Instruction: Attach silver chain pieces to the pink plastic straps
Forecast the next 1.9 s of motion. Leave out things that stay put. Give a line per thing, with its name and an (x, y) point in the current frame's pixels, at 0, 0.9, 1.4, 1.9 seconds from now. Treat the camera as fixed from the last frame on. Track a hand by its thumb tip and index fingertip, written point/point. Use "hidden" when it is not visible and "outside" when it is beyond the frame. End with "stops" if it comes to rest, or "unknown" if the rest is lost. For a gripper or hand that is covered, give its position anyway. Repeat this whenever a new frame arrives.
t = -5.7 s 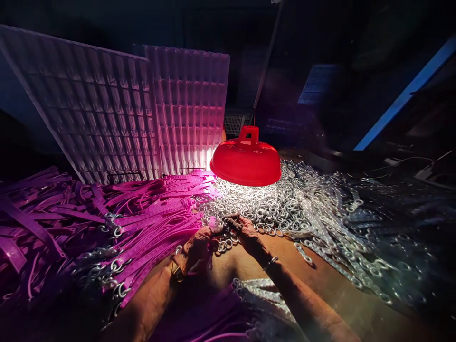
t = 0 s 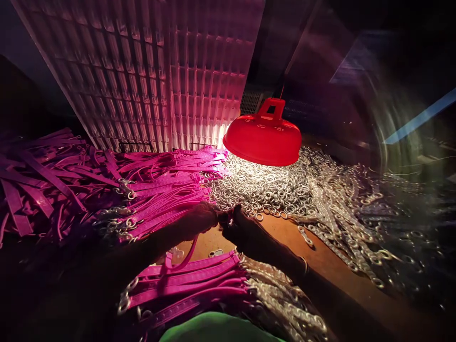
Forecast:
pink plastic strap: (190, 253) (165, 298) (166, 299) (165, 306)
silver chain ring: (229, 220) (227, 305) stops
left hand: (233, 217)/(221, 226) (235, 294)/(222, 316) (232, 294)/(223, 320) (238, 315)/(223, 333)
right hand: (225, 228)/(221, 218) (237, 329)/(224, 297) unknown

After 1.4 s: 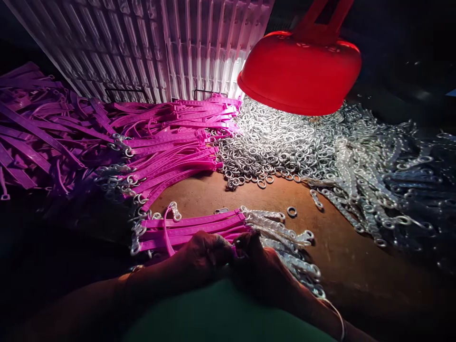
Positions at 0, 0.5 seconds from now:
left hand: (239, 251)/(228, 269) (244, 267)/(228, 277)

